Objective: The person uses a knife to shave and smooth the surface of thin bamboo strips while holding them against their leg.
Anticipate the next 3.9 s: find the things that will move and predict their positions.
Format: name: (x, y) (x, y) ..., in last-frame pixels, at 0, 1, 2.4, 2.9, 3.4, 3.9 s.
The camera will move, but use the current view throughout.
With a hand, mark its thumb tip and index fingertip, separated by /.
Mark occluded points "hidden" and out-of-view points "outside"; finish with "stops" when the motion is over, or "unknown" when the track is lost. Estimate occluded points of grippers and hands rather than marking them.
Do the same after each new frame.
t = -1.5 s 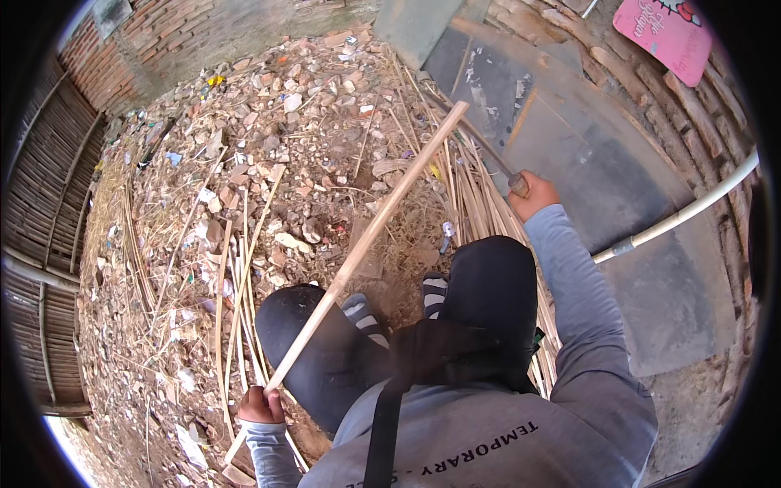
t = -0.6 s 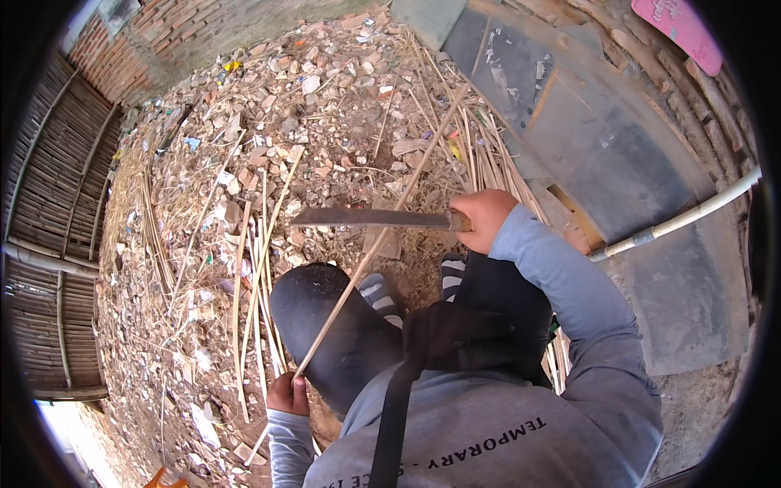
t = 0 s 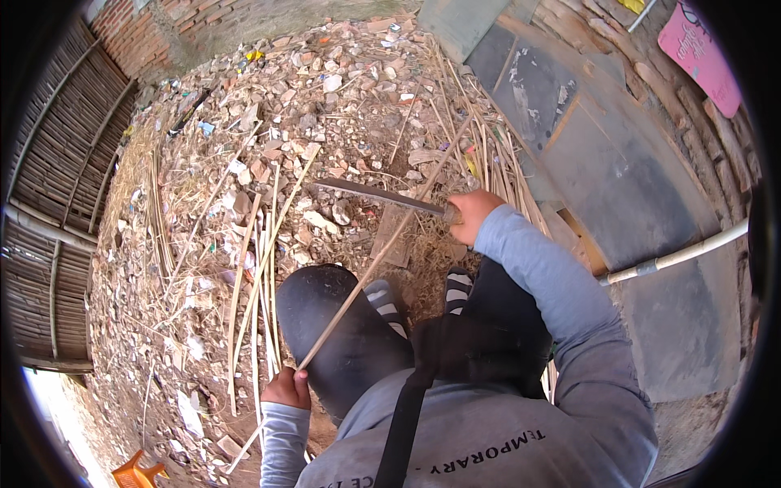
long thin bamboo strip: (358, 289) (349, 293) (345, 293) (337, 294) (336, 293) (329, 303)
machete knife with wooden handle: (390, 196) (366, 216) (366, 197) (368, 188) (356, 206) (380, 175)
right hand: (452, 229)/(450, 215) (430, 236)/(425, 217) (434, 212)/(433, 199) (424, 218)/(425, 205) (420, 223)/(421, 202) (424, 216)/(426, 203)

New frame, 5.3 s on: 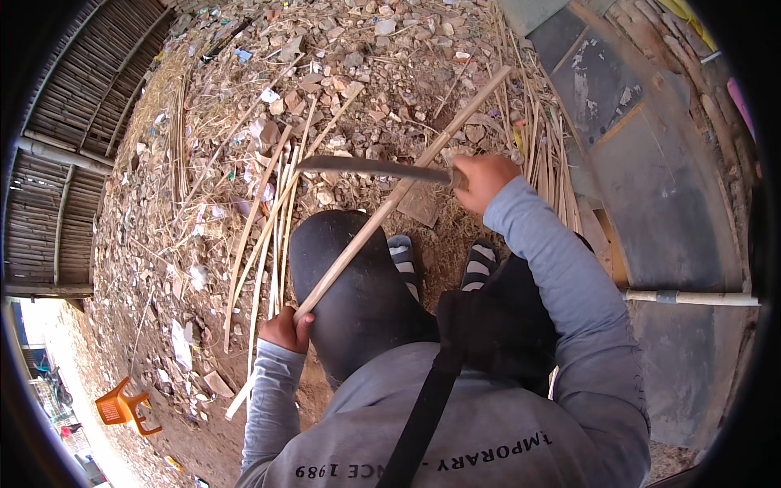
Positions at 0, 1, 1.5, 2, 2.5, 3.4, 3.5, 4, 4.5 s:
long thin bamboo strip: (361, 238) (358, 230) (349, 245) (345, 242) (352, 242) (349, 250) (347, 241) (351, 252) (349, 249)
machete knife with wooden handle: (387, 168) (441, 108) (419, 140) (423, 128) (466, 112) (370, 197) (401, 141) (414, 143) (391, 165)
left hand: (311, 313)/(294, 324) (308, 305)/(291, 316) (292, 322)/(276, 332) (286, 327)/(274, 338) (294, 336)/(281, 340) (302, 327)/(294, 339) (302, 323)/(295, 336) (298, 324)/(285, 333) (297, 325)/(285, 334)
right hand: (465, 181)/(466, 162) (491, 153)/(496, 139) (485, 167)/(487, 154) (490, 165)/(491, 150) (491, 155)/(496, 138) (455, 203)/(451, 182) (460, 186)/(458, 169) (473, 172)/(476, 161) (459, 190)/(464, 174)

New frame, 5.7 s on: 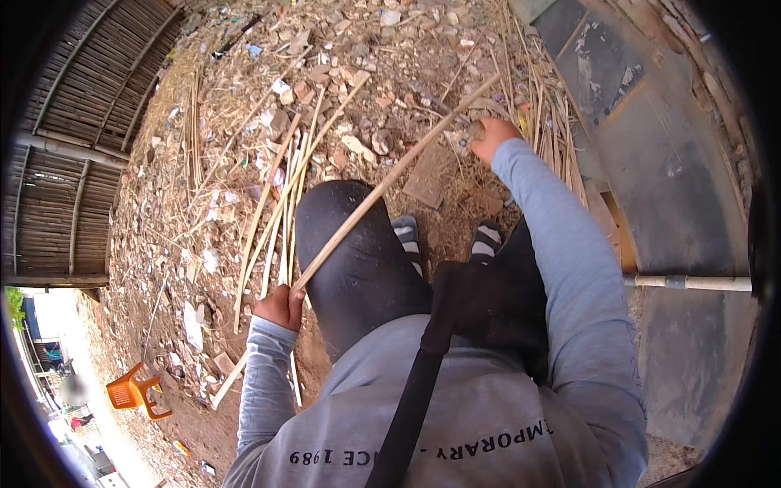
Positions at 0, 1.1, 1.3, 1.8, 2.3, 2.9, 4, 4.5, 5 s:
machete knife with wooden handle: (433, 112) (445, 99) (443, 86) (393, 139) (426, 99) (381, 140) (386, 133) (370, 159) (371, 159)
right hand: (471, 141)/(475, 126) (490, 138)/(489, 120) (495, 133)/(497, 116) (469, 155)/(471, 139) (470, 150)/(473, 132) (453, 161)/(455, 143) (463, 158)/(459, 135) (447, 173)/(441, 155) (447, 174)/(443, 155)

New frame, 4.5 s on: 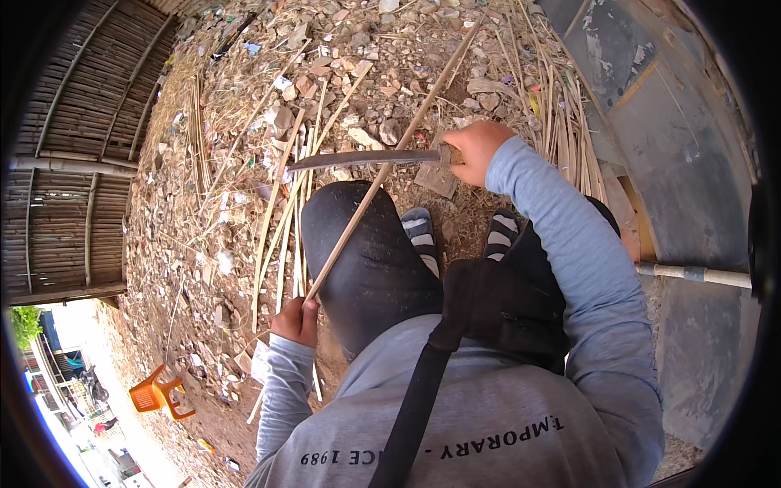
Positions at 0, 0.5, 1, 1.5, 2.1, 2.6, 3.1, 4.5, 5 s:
machete knife with wooden handle: (376, 156) (377, 156) (382, 122) (383, 138) (399, 118) (406, 110) (419, 100) (421, 100) (450, 77)
left hand: (313, 301)/(309, 308) (311, 297)/(303, 302) (315, 293)/(304, 299) (313, 295)/(302, 303) (315, 294)/(303, 303) (314, 294)/(301, 299) stops
right hand: (457, 166)/(450, 147) (457, 167)/(452, 147) (454, 154)/(452, 136) (456, 166)/(455, 144) (464, 152)/(464, 132) (471, 144)/(471, 123) (477, 139)/(478, 124) (494, 130)/(489, 108) (504, 125)/(503, 107)

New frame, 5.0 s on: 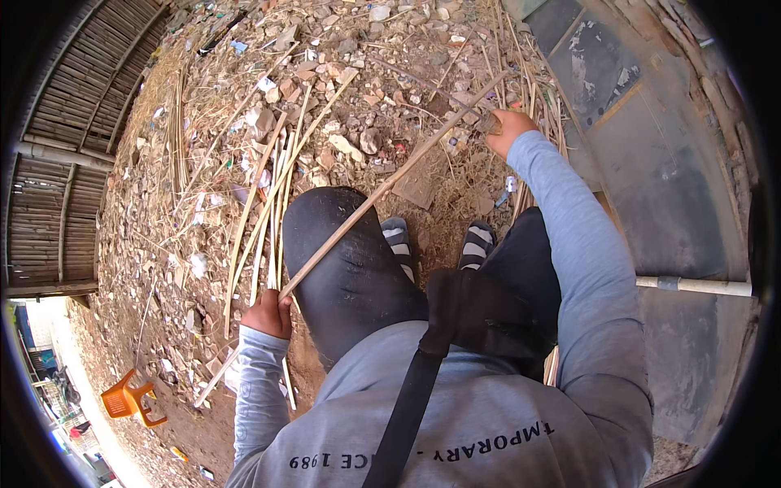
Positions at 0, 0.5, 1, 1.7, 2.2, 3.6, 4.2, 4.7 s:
machete knife with wooden handle: (439, 90) (421, 115) (468, 91) (483, 76) (462, 97) (404, 108) (366, 147) (354, 161)
right hand: (488, 140)/(488, 123) (488, 143)/(490, 127) (507, 131)/(510, 117) (519, 131)/(521, 109) (514, 138)/(512, 116) (471, 147)/(477, 133) (438, 179)/(435, 159) (432, 174)/(430, 154)

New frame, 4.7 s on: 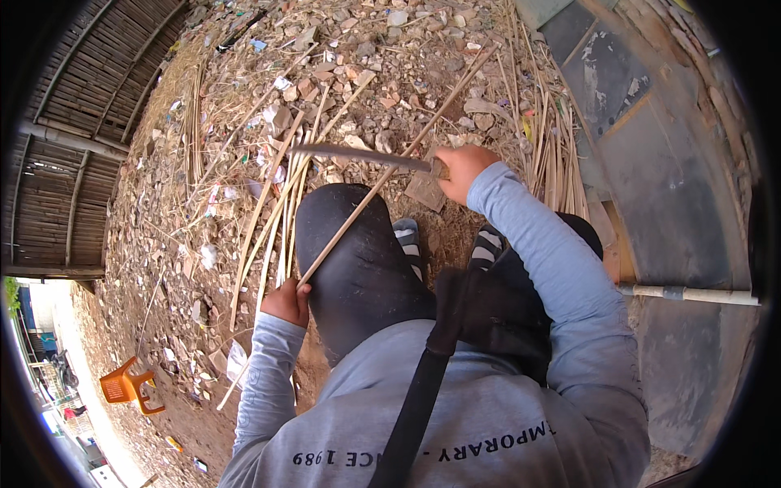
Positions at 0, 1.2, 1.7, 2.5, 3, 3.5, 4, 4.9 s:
machete knife with wooden handle: (372, 156) (378, 142) (350, 187) (352, 182) (376, 139) (366, 154) (405, 122) (382, 142)
right hand: (448, 173)/(447, 154) (448, 177)/(449, 155) (427, 201)/(431, 182) (424, 192)/(428, 175) (440, 172)/(445, 154) (437, 176)/(440, 159) (462, 157)/(463, 143) (444, 179)/(446, 159)

